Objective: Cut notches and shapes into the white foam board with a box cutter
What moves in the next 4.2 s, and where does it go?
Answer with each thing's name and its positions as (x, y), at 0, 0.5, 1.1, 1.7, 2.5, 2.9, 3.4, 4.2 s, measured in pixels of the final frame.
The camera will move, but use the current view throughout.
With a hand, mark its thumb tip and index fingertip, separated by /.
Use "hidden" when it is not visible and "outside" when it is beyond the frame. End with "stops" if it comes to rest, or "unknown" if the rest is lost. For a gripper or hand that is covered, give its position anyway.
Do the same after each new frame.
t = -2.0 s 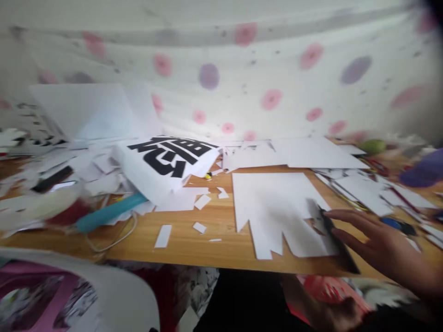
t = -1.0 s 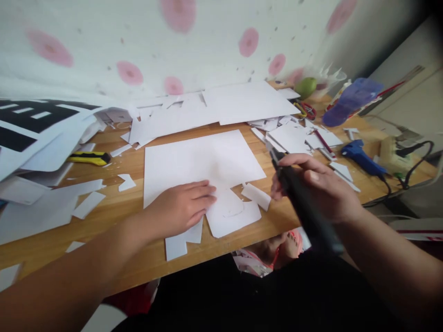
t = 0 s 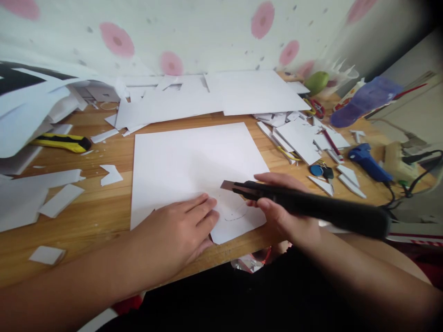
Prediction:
black box cutter: (305, 205) (290, 245) (288, 251) (314, 283) (296, 179) (286, 177) (287, 177) (286, 164)
left hand: (215, 232)/(218, 215) (210, 235)/(218, 215) (206, 243)/(219, 217) (204, 241)/(218, 218) (204, 249)/(224, 224) (206, 252)/(225, 224) (203, 252)/(225, 223) (197, 256)/(222, 222)
right hand: (255, 199)/(255, 182) (241, 224)/(235, 208) (237, 221)/(229, 209) (252, 238)/(242, 227) (255, 207)/(253, 198) (251, 206)/(249, 197) (252, 208)/(248, 198) (261, 195)/(259, 183)

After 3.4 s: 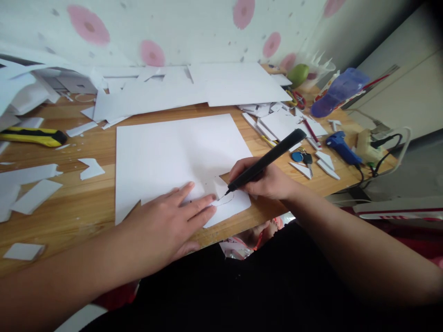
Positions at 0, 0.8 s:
black box cutter: (267, 161) (266, 150)
right hand: (236, 192)/(232, 183) (244, 180)/(242, 170)

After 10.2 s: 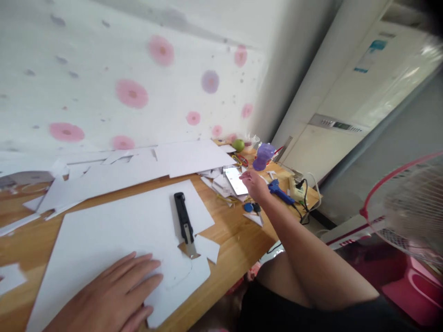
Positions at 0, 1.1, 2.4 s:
black box cutter: (184, 219) (186, 205) (215, 229)
left hand: (148, 298)/(164, 279) (154, 302)/(162, 289) (157, 302)/(164, 287)
right hand: (240, 181)/(237, 178) (190, 219)/(190, 206) (186, 247)/(193, 237)

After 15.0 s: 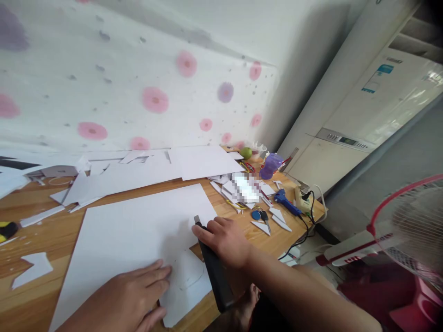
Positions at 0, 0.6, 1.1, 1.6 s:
black box cutter: (213, 266) (235, 274) (230, 286) (228, 308)
left hand: (160, 308)/(170, 293) (166, 311)/(172, 297) (169, 311)/(175, 292) (165, 320)/(172, 295)
right hand: (201, 240)/(193, 230) (191, 272)/(191, 262) (188, 278)/(186, 266) (187, 288)/(184, 278)

